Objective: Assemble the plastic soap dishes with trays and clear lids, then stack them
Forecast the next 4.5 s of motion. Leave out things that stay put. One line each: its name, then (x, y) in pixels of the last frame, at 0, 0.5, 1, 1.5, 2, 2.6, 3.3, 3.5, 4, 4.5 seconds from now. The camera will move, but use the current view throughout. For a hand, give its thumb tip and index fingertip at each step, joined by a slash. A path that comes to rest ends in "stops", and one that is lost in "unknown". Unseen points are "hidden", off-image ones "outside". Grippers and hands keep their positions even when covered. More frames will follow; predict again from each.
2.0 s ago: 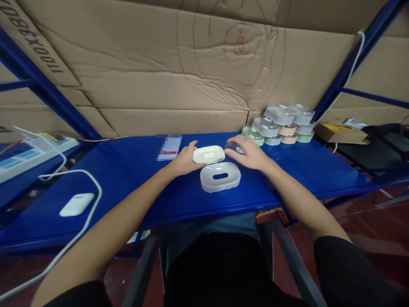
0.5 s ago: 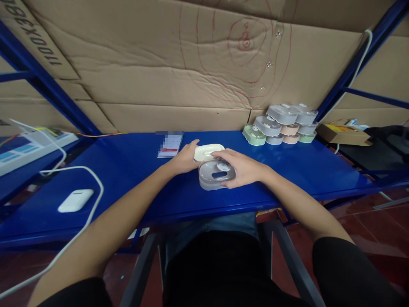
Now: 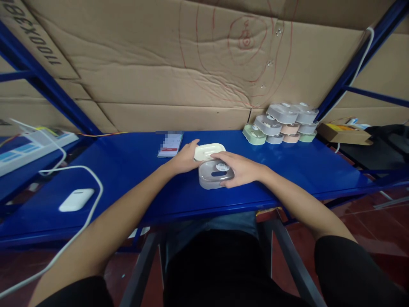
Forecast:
cream soap dish tray: (208, 151) (209, 151) (205, 161) hidden hidden hidden hidden hidden hidden hidden
gray slotted soap dish body: (215, 177) (214, 177) (221, 155) (220, 163) (220, 163) (215, 163) (300, 94) (300, 97) (300, 101) (300, 101)
clear soap dish lid: (217, 170) (216, 170) (227, 149) (222, 157) (221, 159) (217, 159) (301, 89) (301, 93) stops
left hand: (206, 164)/(202, 139) (206, 164)/(201, 140) (211, 171)/(209, 142) (219, 178)/(215, 146) (219, 175)/(218, 150) (211, 176)/(212, 148) (213, 165)/(211, 147) (213, 166)/(211, 148) (214, 166)/(211, 148) (217, 167)/(214, 156)
right hand: (221, 186)/(209, 157) (217, 190)/(208, 159) (226, 175)/(219, 138) (225, 178)/(218, 146) (225, 179)/(219, 148) (220, 179)/(215, 147) (290, 104)/(316, 91) (290, 106)/(313, 95) (295, 104)/(307, 96) (241, 157)/(244, 158)

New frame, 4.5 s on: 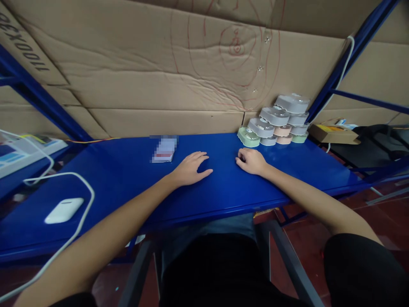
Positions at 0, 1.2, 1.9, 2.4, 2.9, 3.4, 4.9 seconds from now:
cream soap dish tray: hidden hidden hidden hidden hidden (210, 175) (204, 156)
gray slotted soap dish body: (292, 105) (297, 85) (212, 163) (207, 159) (211, 165) (216, 161) (220, 181)
clear soap dish lid: (293, 100) (299, 82) (214, 159) (229, 141) (228, 147) (235, 150) (235, 150)
left hand: (213, 170)/(210, 159) (210, 171)/(207, 157) (209, 175)/(203, 147) (207, 170)/(199, 145) (207, 178)/(203, 146) (211, 180)/(208, 147) (202, 166)/(197, 145)
right hand: (237, 159)/(239, 161) (279, 94)/(304, 75) (213, 179)/(210, 149) (225, 151)/(229, 136) (221, 157)/(221, 143) (215, 173)/(212, 151) (325, 117)/(314, 118)

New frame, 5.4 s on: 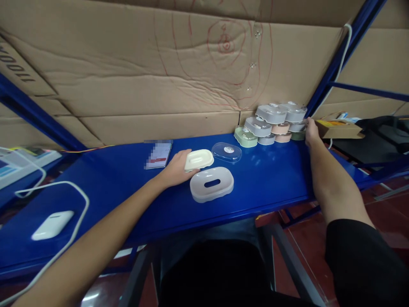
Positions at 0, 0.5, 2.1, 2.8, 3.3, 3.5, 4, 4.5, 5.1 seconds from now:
cream soap dish tray: (199, 159) (199, 160) (202, 166) (201, 166) (195, 168) (196, 167) stops
clear soap dish lid: (227, 152) (227, 152) (227, 152) (227, 152) (227, 152) (227, 152) (225, 161) (219, 170) (213, 182)
gray slotted soap dish body: (295, 113) (287, 114) hidden (234, 115) (238, 114) (237, 114) (239, 118) stops
clear soap dish lid: (295, 107) (287, 108) hidden (233, 111) (238, 109) stops
stack of pastel soap dishes: (271, 127) (263, 128) hidden (217, 134) stops
left hand: (199, 170)/(193, 150) (200, 170)/(193, 150) (204, 170)/(201, 156) (205, 172)/(201, 156) (216, 189)/(217, 165) (214, 183)/(215, 164) (200, 165)/(199, 156) (201, 182)/(202, 163) (200, 181)/(203, 163)
right hand: (310, 117)/(298, 122) (294, 117)/(296, 117) unknown

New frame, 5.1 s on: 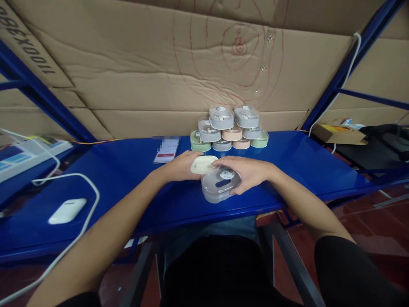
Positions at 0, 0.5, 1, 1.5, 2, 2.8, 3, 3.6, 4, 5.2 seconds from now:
cream soap dish tray: (204, 164) (204, 164) (219, 178) (215, 180) hidden hidden hidden hidden hidden hidden
gray slotted soap dish body: (220, 186) (220, 186) (219, 162) (217, 168) (215, 168) (282, 142) (275, 138) stops
clear soap dish lid: (222, 178) (222, 179) (222, 157) (218, 163) (216, 165) (283, 138) (276, 133) stops
gray slotted soap dish body: (247, 119) (247, 119) (247, 119) (247, 119) (247, 119) (247, 119) (247, 119) (247, 119) (243, 116) (212, 167)
clear soap dish lid: (247, 113) (247, 113) (247, 113) (247, 113) (247, 113) (247, 113) (247, 113) (247, 113) (243, 111) (220, 155)
left hand: (205, 178)/(208, 160) (205, 179)/(207, 159) (219, 184)/(214, 147) (212, 187)/(210, 148) (213, 183)/(212, 155) (214, 182)/(214, 161) (214, 182)/(214, 161) (214, 182)/(213, 161) (214, 182)/(213, 162) (209, 181)/(209, 146)
right hand: (232, 194)/(211, 167) (231, 197)/(210, 169) (222, 178)/(216, 144) (219, 182)/(214, 151) (217, 187)/(211, 155) (274, 148)/(290, 137) (267, 144)/(283, 133) (264, 127)/(273, 118) (237, 123)/(249, 112) (222, 172)/(216, 147)

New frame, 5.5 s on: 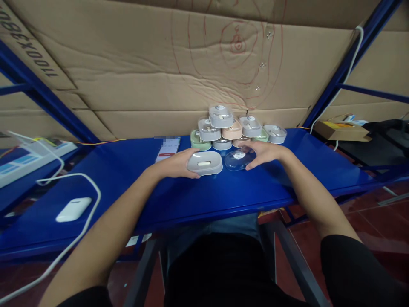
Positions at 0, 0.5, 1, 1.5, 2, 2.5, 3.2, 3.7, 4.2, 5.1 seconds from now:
cream soap dish tray: hidden hidden hidden hidden hidden hidden hidden (212, 167) (204, 159) (203, 159)
gray slotted soap dish body: (205, 163) (214, 166) (212, 168) (212, 167) (212, 167) (213, 164) (213, 160) (214, 153) (217, 182) (217, 182)
clear soap dish lid: (240, 158) (256, 158) (256, 158) (256, 158) (256, 158) (256, 158) (256, 158) (256, 158) (256, 158) (244, 160)
card in clear holder: (168, 148) (168, 148) (171, 146) (162, 147) (151, 151) stops
left hand: (200, 178)/(204, 152) (211, 183)/(212, 151) (183, 150)/(159, 137) (172, 155)/(144, 144) unknown
right hand: (244, 170)/(233, 149) (219, 180)/(214, 150) (216, 180)/(213, 154) (216, 180)/(212, 154) (216, 180)/(213, 153) (215, 178)/(213, 152) (214, 172)/(216, 150) (217, 164)/(219, 147) (224, 195)/(214, 165) (248, 172)/(240, 154)

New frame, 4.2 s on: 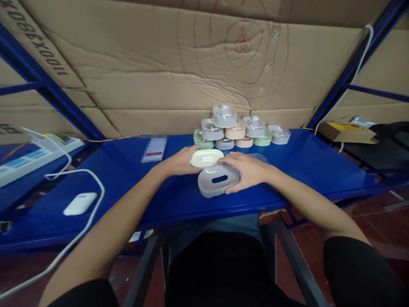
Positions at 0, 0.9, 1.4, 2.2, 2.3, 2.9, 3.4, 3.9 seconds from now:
cream soap dish tray: (206, 158) (205, 158) (204, 157) (200, 162) (219, 174) hidden hidden hidden
gray slotted soap dish body: (219, 181) (219, 181) (216, 182) (218, 162) (222, 160) (221, 164) (226, 171) (296, 137)
clear soap dish lid: (258, 158) (246, 160) (217, 174) (223, 156) (224, 154) (222, 159) (227, 165) (297, 131)
left hand: (206, 171)/(207, 152) (203, 170)/(204, 148) (203, 171)/(204, 149) (210, 176)/(211, 147) (217, 180)/(215, 147) (219, 177)/(216, 152) (218, 183)/(217, 163) (217, 180)/(217, 165)
right hand: (225, 194)/(216, 164) (250, 172)/(243, 154) (217, 193)/(209, 163) (221, 181)/(216, 146) (222, 174)/(220, 141) (221, 181)/(217, 150) (236, 186)/(223, 156) (293, 144)/(296, 129)

